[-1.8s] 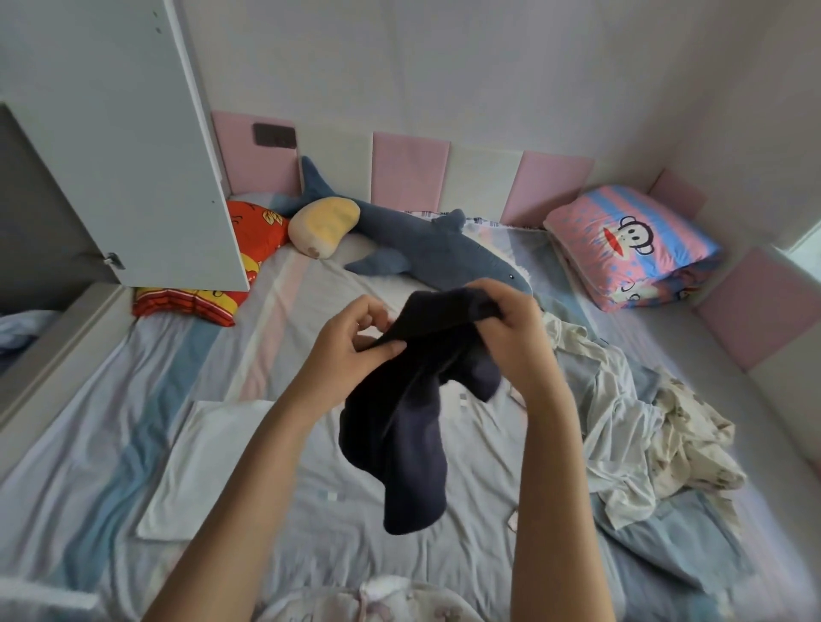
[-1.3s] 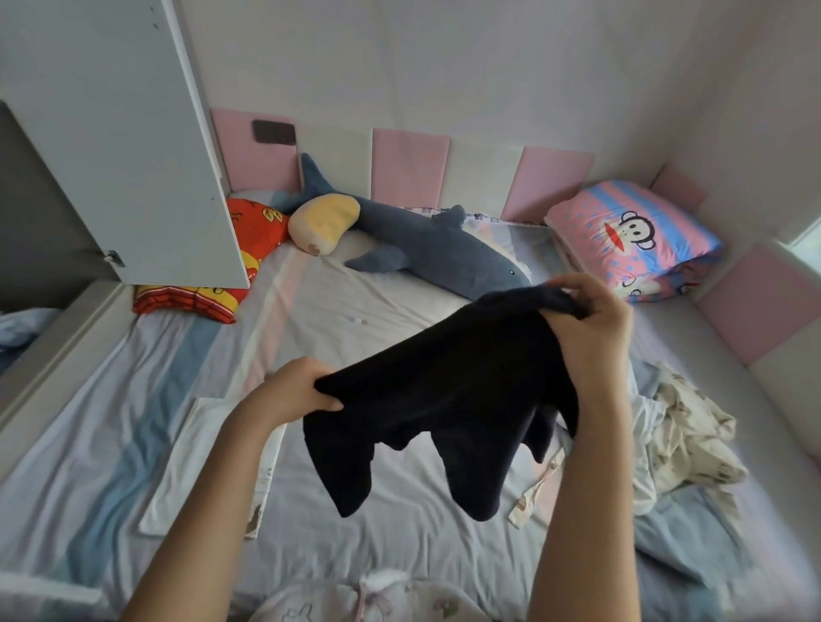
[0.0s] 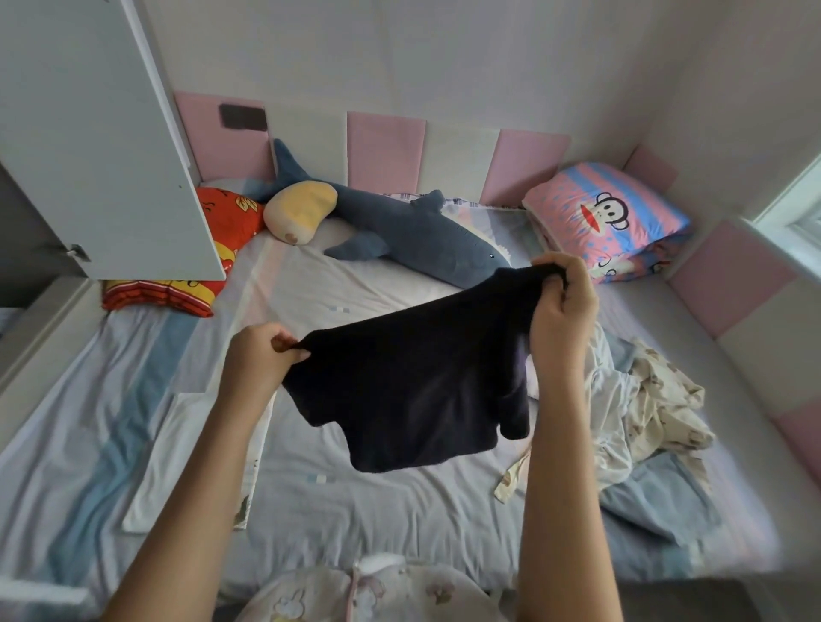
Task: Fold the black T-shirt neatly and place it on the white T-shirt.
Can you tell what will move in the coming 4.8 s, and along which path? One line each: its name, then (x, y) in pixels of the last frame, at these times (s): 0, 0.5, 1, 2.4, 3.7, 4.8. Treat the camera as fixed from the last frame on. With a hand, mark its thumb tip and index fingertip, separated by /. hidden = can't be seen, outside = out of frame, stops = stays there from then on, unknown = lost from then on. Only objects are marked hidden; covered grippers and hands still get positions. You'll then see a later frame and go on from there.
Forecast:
black T-shirt: (417, 378) (405, 361) (398, 367) (374, 375) (370, 463) (368, 467)
left hand: (306, 351)/(295, 341) (345, 338)/(347, 309) (321, 369)/(319, 357) (279, 399)/(298, 393) (319, 384)/(318, 380) (363, 391)/(367, 383)
right hand: (555, 286)/(537, 263) (478, 277)/(497, 284) (494, 309)/(488, 313) (478, 417)/(462, 410) (434, 391)/(438, 393) (391, 392)/(397, 383)

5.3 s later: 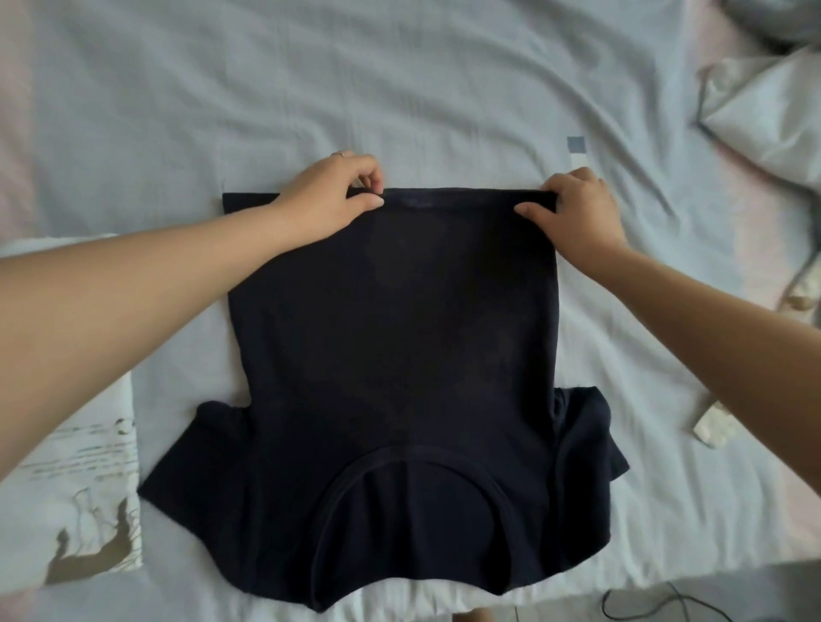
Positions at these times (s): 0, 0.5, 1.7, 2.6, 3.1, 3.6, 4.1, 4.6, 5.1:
black T-shirt: (398, 385) (394, 385) (394, 369) (394, 388) (398, 386) (401, 386) (395, 381) (399, 370) (397, 369)
left hand: (380, 196)/(377, 193) (384, 189)/(377, 171) (485, 525)/(492, 453) (527, 493)/(496, 448) (501, 474)/(483, 467) (479, 474)/(477, 477) (454, 449)/(451, 451) (457, 449)/(457, 424) (543, 531)/(466, 410)
right hand: (521, 197)/(539, 191) (519, 202)/(529, 168) (577, 436)/(584, 423) (555, 429)/(512, 386) (541, 396)/(540, 380) (532, 390)/(528, 371) (533, 373)/(531, 361) (543, 393)/(543, 361) (515, 449)/(502, 362)

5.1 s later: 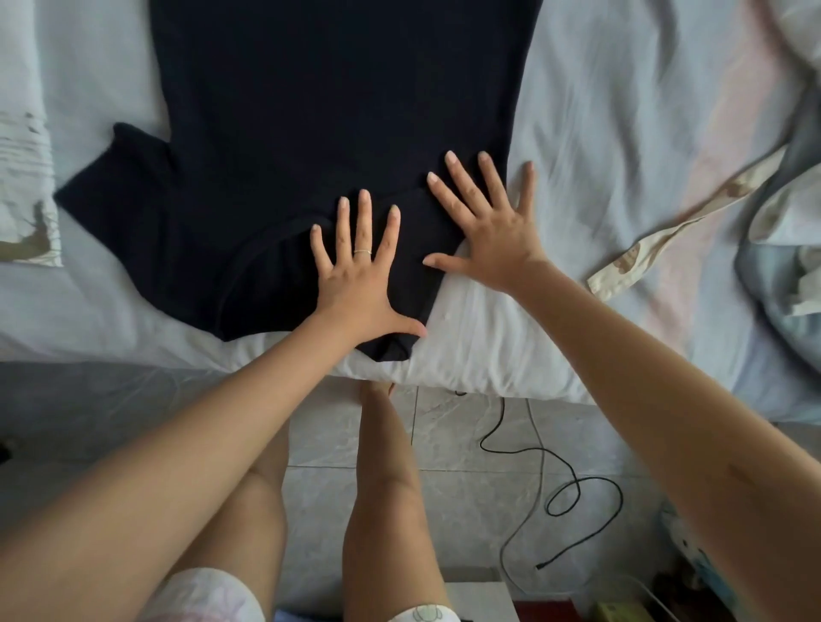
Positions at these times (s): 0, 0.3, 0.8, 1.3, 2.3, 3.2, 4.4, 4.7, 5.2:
black T-shirt: (327, 141) (332, 143) (341, 156) (326, 142) (351, 128) (348, 134) (314, 225) (315, 276) (335, 260)
left hand: (429, 327)/(388, 206) (435, 327)/(387, 201) (189, 290)/(150, 234) (128, 211)/(103, 202) (240, 149)/(254, 137) (255, 186)/(270, 163) (159, 349)/(161, 353) (184, 294)/(188, 291) (215, 168)/(213, 170)
right hand: (426, 256)/(438, 173) (404, 281)/(409, 224) (366, 364)/(375, 316) (231, 250)/(215, 172) (308, 227)/(319, 229) (328, 237)/(319, 212) (391, 405)/(377, 408) (403, 348)/(402, 335) (428, 223)/(430, 236)

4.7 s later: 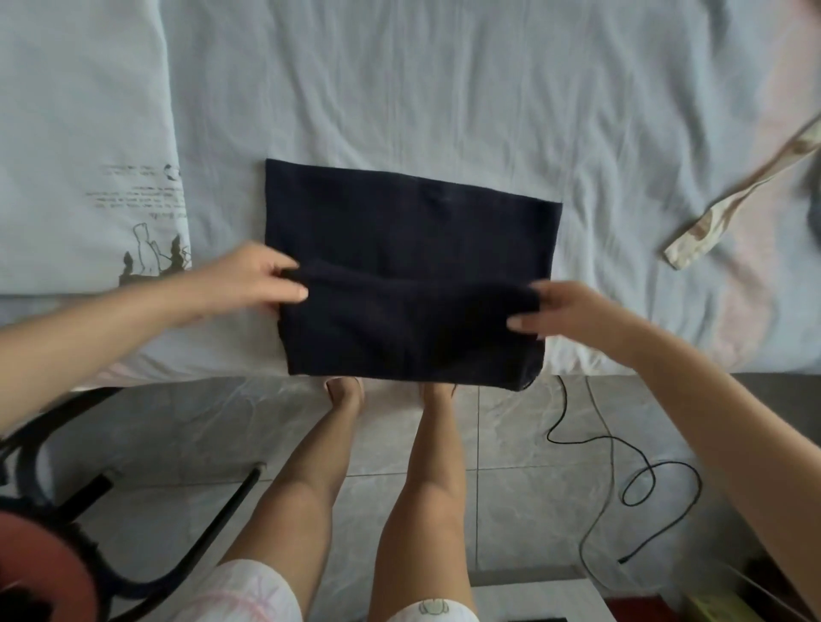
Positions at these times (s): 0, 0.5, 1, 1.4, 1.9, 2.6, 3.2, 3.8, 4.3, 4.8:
black T-shirt: (413, 276) (415, 263) (413, 261) (409, 258) (408, 263) (343, 252) (331, 253) (53, 161) (28, 180) (3, 194)
left hand: (316, 300)/(316, 298) (319, 190)/(313, 193) (303, 178)/(302, 193) (303, 263)/(290, 253) (328, 329)/(329, 282) (314, 286)/(310, 273) (290, 308)/(280, 306) outside (4, 251)/(33, 246) (16, 266)/(32, 264)
right hand: (510, 328)/(506, 317) (513, 214)/(512, 227) (526, 214)/(534, 218) (478, 311)/(508, 268) (498, 297)/(531, 257) (428, 294)/(447, 269) (360, 278)/(383, 245) (179, 164)/(176, 138) (153, 208)/(157, 200) (15, 119)/(12, 64)

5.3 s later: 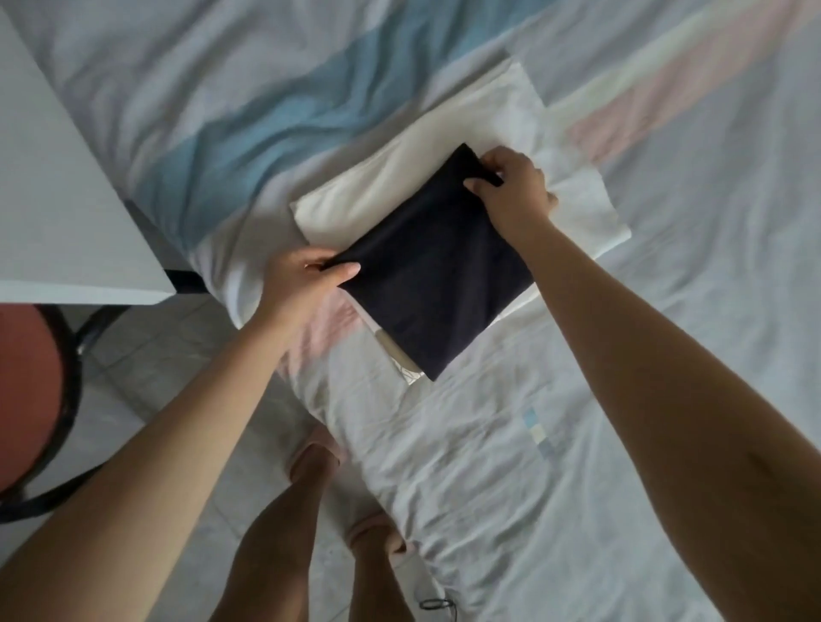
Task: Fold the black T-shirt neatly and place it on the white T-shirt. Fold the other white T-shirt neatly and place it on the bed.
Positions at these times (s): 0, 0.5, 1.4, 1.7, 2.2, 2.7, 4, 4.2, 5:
black T-shirt: (434, 263) (446, 265) (437, 263) (467, 274) (489, 331) stops
left hand: (358, 263)/(349, 247) (380, 264)/(370, 251) (358, 242)/(350, 245) (436, 315)/(437, 252) (611, 614)/(571, 503) outside/(686, 607) outside outside unknown
right hand: (471, 178)/(474, 165) (502, 223)/(529, 233) (468, 242)/(484, 191) (498, 321)/(496, 274) outside outside outside outside outside

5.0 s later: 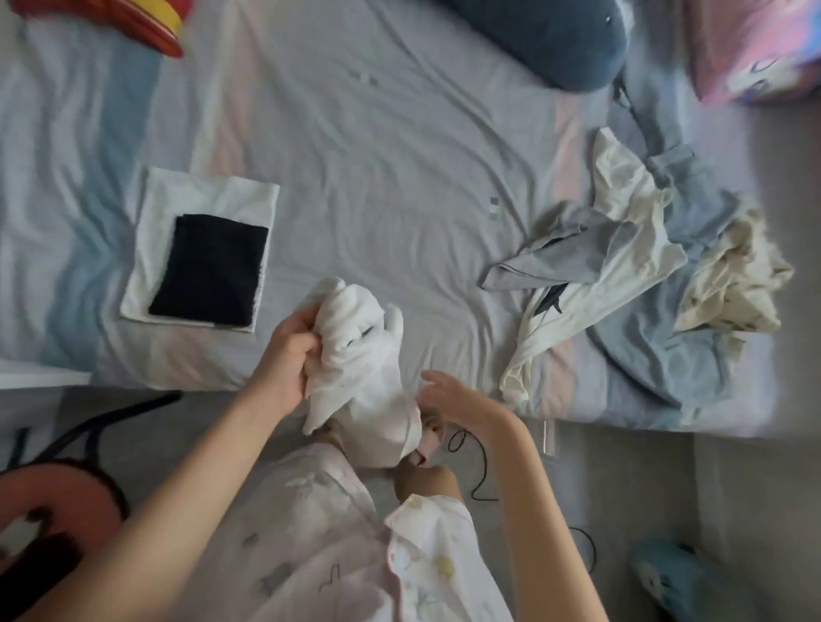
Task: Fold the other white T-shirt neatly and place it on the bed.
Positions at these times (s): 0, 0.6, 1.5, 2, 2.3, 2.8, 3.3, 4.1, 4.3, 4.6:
white T-shirt: (359, 372) (330, 291) (362, 58) (414, 182) (496, 134) (556, 202) (447, 120) (408, 108) (406, 86) (437, 95)
left hand: (332, 348)/(358, 305) (221, 267)/(254, 226) outside unknown
right hand: (414, 389)/(413, 381) (350, 294)/(322, 279) (493, 80)/outside (593, 79)/(650, 58) outside unknown

